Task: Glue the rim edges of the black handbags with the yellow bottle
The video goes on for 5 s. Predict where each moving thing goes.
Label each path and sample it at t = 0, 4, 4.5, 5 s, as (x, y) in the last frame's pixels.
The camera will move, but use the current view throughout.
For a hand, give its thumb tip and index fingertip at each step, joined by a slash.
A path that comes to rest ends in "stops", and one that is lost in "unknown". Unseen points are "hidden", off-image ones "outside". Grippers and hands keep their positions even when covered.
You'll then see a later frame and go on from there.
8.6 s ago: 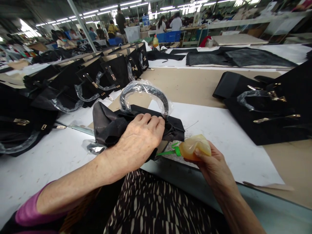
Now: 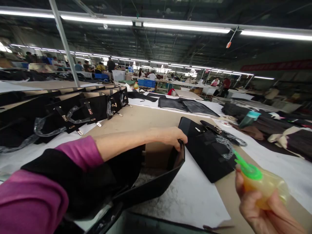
yellow glue bottle with green nozzle: (263, 187) (221, 150) (220, 155) (218, 157)
right hand: (260, 190)/(248, 177) (217, 153)/(221, 143) (215, 160)/(221, 146) (214, 162)/(221, 149)

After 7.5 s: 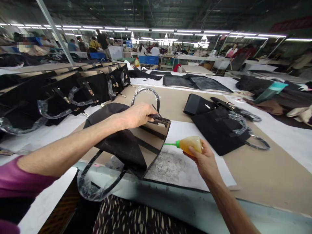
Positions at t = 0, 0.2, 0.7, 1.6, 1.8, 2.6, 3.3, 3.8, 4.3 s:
yellow glue bottle with green nozzle: (191, 146) (189, 141) (184, 141) (182, 151) (181, 154) (175, 170) (175, 183) (181, 174) (180, 181)
black handbag with plastic-wrapped handles: (129, 142) (127, 145) (126, 147) (124, 151) (123, 151) (126, 150) (128, 149) hidden hidden
left hand: (152, 121)/(156, 123) (151, 124)/(155, 126) (150, 127)/(155, 129) (148, 133)/(152, 133) (148, 134)/(152, 134) (150, 133)/(152, 133) (149, 128)/(151, 127) unknown
right hand: (190, 146)/(194, 138) (188, 141)/(193, 136) (183, 141)/(187, 137) (181, 151)/(185, 146) (180, 154)/(184, 148) (174, 170)/(177, 164) (173, 183)/(176, 174) (181, 173)/(183, 168) (179, 181)/(182, 172)

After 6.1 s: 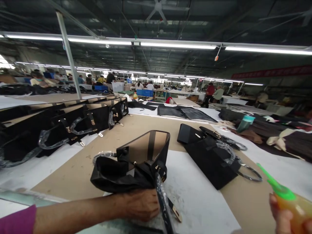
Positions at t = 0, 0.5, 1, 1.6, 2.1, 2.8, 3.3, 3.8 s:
yellow glue bottle with green nozzle: hidden hidden (254, 173) (177, 137) (176, 137) (177, 135) (204, 142) (214, 157)
black handbag with plastic-wrapped handles: (134, 166) (126, 174) (140, 175) (146, 178) (148, 180) (147, 177) (152, 170) (126, 193)
left hand: (153, 211)/(153, 222) (169, 169)/(162, 161) (148, 162)/(143, 169) unknown

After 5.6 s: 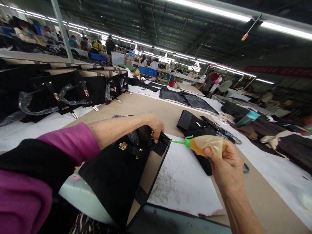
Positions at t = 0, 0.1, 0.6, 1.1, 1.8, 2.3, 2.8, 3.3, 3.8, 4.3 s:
yellow glue bottle with green nozzle: hidden (208, 146) (202, 154) (196, 166) (183, 187) (177, 194) (181, 167) (173, 157) (171, 158) (170, 165)
black handbag with plastic-wrapped handles: (124, 172) (124, 172) (126, 173) (126, 170) (129, 169) (127, 168) (126, 139) (120, 148) (116, 157) (113, 163)
left hand: (156, 143)/(157, 142) (156, 143)/(157, 142) (156, 145)/(157, 142) (156, 145)/(157, 143) (155, 146)/(158, 144) (155, 145)/(158, 144) (150, 129)/(152, 131) (142, 142)/(142, 140) (139, 149)/(140, 147) (135, 154)/(138, 155)

